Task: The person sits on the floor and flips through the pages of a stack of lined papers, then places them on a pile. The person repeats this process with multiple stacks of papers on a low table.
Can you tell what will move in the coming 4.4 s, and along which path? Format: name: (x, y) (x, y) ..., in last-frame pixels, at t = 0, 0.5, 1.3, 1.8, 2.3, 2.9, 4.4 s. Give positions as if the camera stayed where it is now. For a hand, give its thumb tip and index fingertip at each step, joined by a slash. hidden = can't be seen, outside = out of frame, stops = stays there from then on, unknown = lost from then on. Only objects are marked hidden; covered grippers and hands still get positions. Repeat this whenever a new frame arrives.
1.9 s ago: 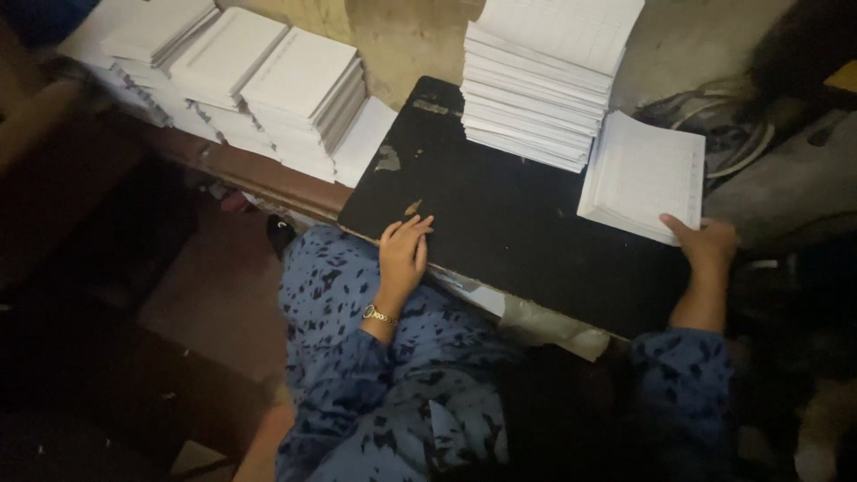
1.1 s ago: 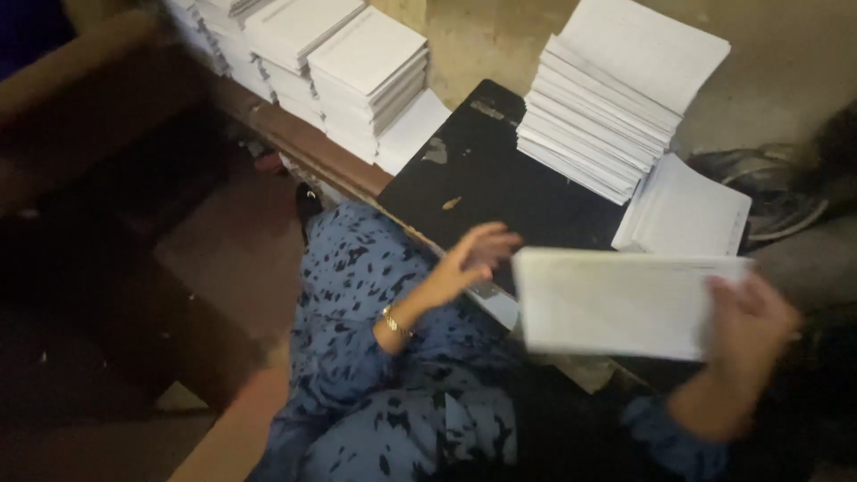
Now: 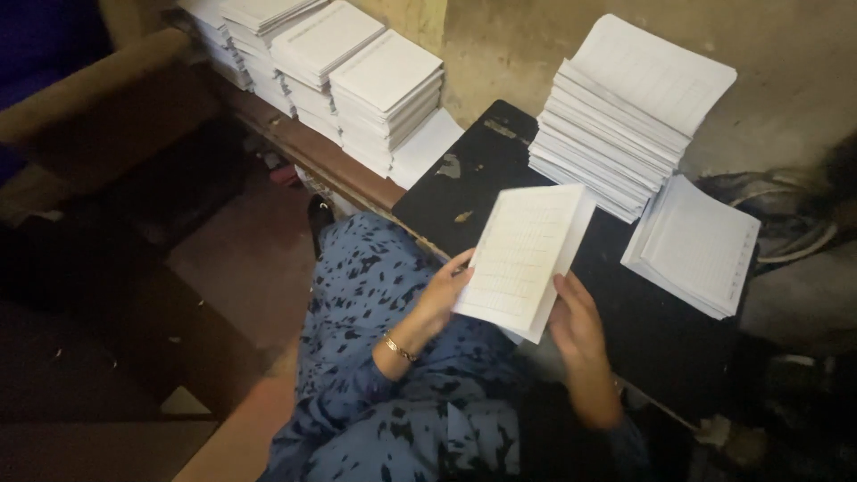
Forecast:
bundle of folded lined papers: (522, 260) (501, 261) (486, 266) (483, 268) (474, 262) (494, 273) (486, 231)
folded lined paper sheet: (698, 244) (698, 244) (711, 252) (720, 284) (777, 280) (523, 290) hidden
left hand: (476, 268)/(481, 257) (429, 275)/(480, 263) (459, 258)/(442, 265) (448, 267)/(445, 261) (446, 273)/(440, 261) (453, 271)/(453, 271) (461, 257)/(448, 240)
right hand: (562, 278)/(556, 262) (569, 273)/(568, 257) (681, 308)/(679, 285) (742, 331)/(738, 352) (830, 346)/(842, 345) (546, 237)/(544, 233) (520, 247)/(553, 212)

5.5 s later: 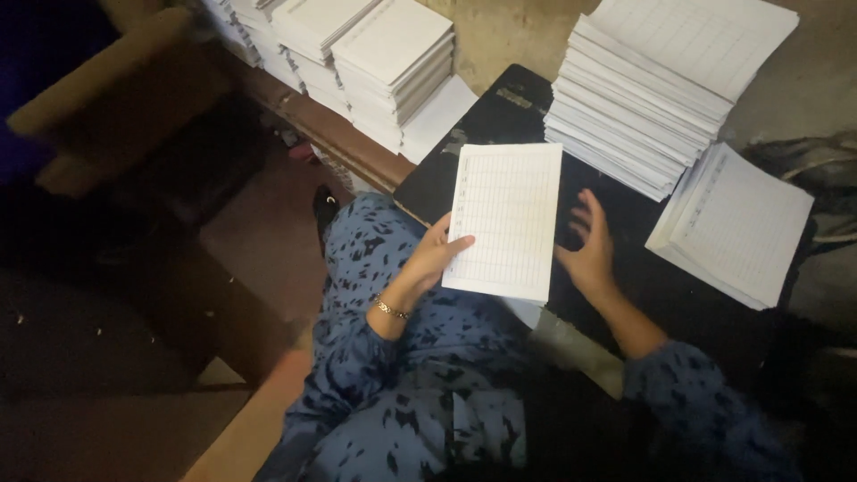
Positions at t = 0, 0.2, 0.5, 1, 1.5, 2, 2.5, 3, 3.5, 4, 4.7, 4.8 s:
bundle of folded lined papers: (503, 221) (504, 224) (506, 230) (506, 227) (507, 228) (507, 228) (513, 222) (591, 187) (517, 222) stops
left hand: (477, 234)/(464, 210) (481, 235)/(466, 211) (483, 234)/(464, 201) (512, 298)/(522, 253) (511, 276)/(517, 271) (509, 272)/(502, 268) (443, 252)/(446, 240) (488, 270)/(488, 240) (515, 295)/(516, 258) (511, 267)/(512, 261) (500, 261)/(487, 253) (495, 261)/(485, 242)
right hand: (550, 243)/(582, 195) (551, 242)/(571, 199) (564, 227)/(552, 218) (543, 238)/(548, 218) (551, 228)/(544, 220) (560, 223)/(542, 218) (547, 237)/(559, 208) (618, 205)/(622, 168) (547, 231)/(553, 207) (560, 218)/(551, 209) (565, 220)/(553, 211) (552, 230)/(558, 212)

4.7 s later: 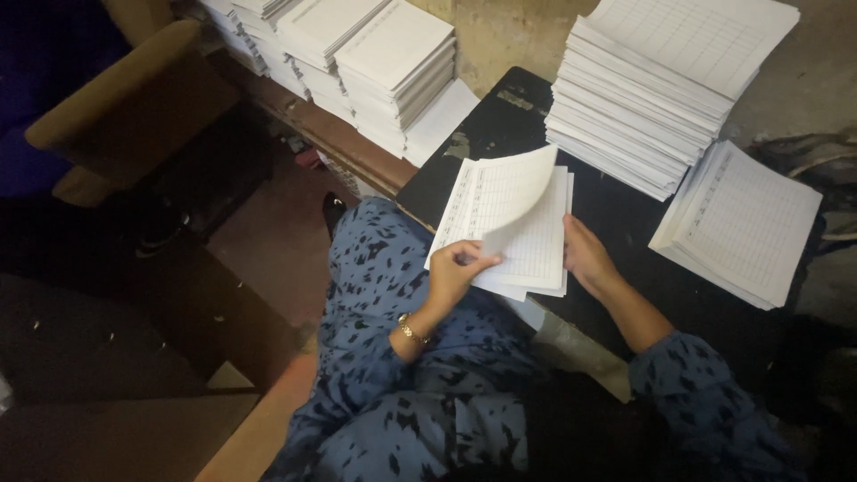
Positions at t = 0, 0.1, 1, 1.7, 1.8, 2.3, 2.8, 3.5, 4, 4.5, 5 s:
bundle of folded lined papers: (517, 225) (518, 226) (563, 197) (518, 228) (518, 227) (515, 227) (516, 225) (557, 205) (545, 217) (519, 234) (519, 233)
left hand: (502, 262)/(488, 255) (497, 262)/(486, 244) (462, 277)/(480, 241) (509, 288)/(508, 269) (510, 286)/(510, 272) (497, 268)/(498, 263) (495, 266)/(489, 262) (454, 252)/(463, 234) (473, 256)/(475, 240) (514, 300)/(512, 264) (506, 282)/(510, 275)
right hand: (567, 221)/(555, 212) (555, 232)/(561, 213) (596, 212)/(598, 180) (554, 229)/(555, 212) (559, 223)/(554, 211) (567, 220)/(552, 209) (570, 217)/(550, 209) (593, 223)/(596, 186) (583, 228)/(580, 186) (550, 239)/(553, 213) (570, 216)/(552, 215)

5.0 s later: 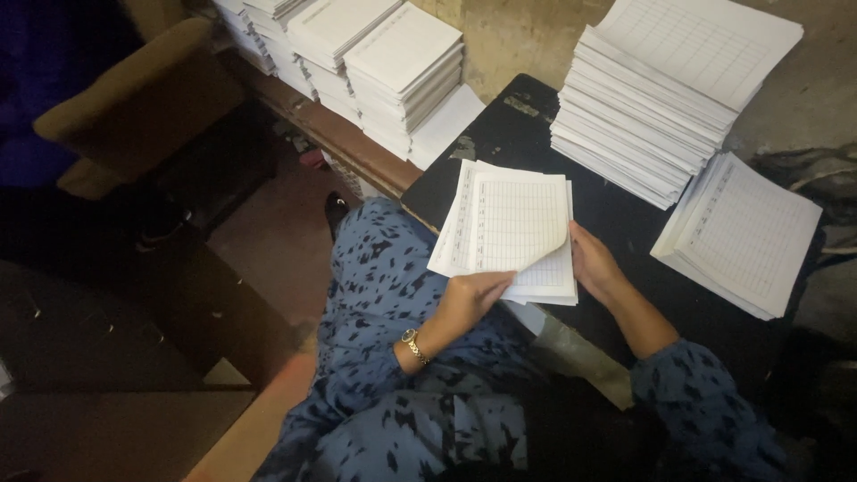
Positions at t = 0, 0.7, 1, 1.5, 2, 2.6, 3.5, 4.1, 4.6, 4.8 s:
bundle of folded lined papers: (524, 237) (525, 234) (531, 229) (572, 209) (527, 234) (524, 234) (533, 228) (552, 222) (565, 210) (524, 235)
left hand: (510, 285)/(514, 279) (512, 287)/(499, 245) (468, 260)/(475, 260) (500, 280)/(494, 245) (509, 300)/(511, 263) (501, 275)/(503, 270) (454, 256)/(462, 263) (486, 268)/(487, 247) (480, 271)/(486, 252) (473, 263)/(475, 245)
right hand: (574, 222)/(556, 221) (572, 226)/(559, 221) (567, 235)/(577, 209) (611, 218)/(611, 187) (558, 246)/(558, 215) (580, 215)/(551, 213) (571, 237)/(578, 203) (590, 231)/(592, 191) (601, 227)/(601, 189) (559, 240)/(561, 209)

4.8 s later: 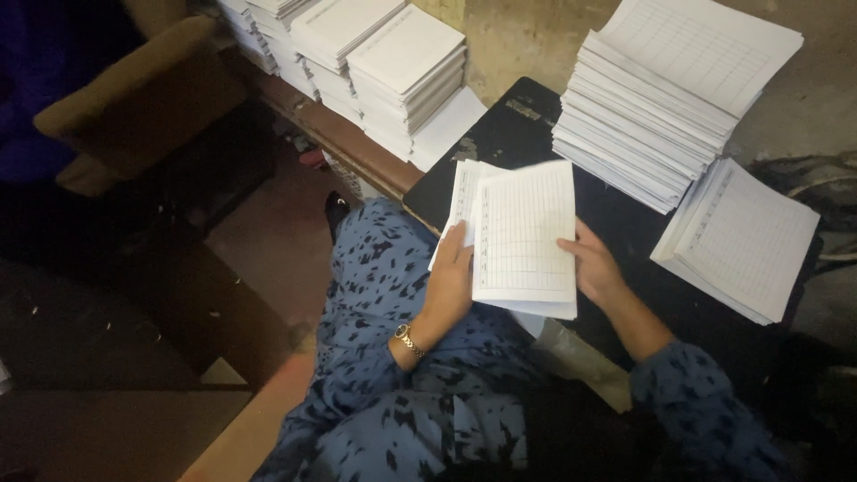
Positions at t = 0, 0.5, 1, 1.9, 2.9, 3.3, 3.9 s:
bundle of folded lined papers: (525, 237) (529, 232) (527, 233) (526, 229) (553, 221) (528, 240) (532, 239)
left hand: (474, 264)/(476, 246) (511, 299)/(514, 267) (508, 280)/(510, 271) (493, 267)/(481, 262) (485, 268)/(490, 242) (517, 303)/(517, 271) (508, 290)/(513, 277)
right hand: (560, 242)/(562, 211) (556, 243)/(564, 216) (571, 228)/(563, 219) (581, 223)/(563, 222) (586, 236)/(591, 197) (553, 251)/(563, 213) (565, 233)/(557, 217)

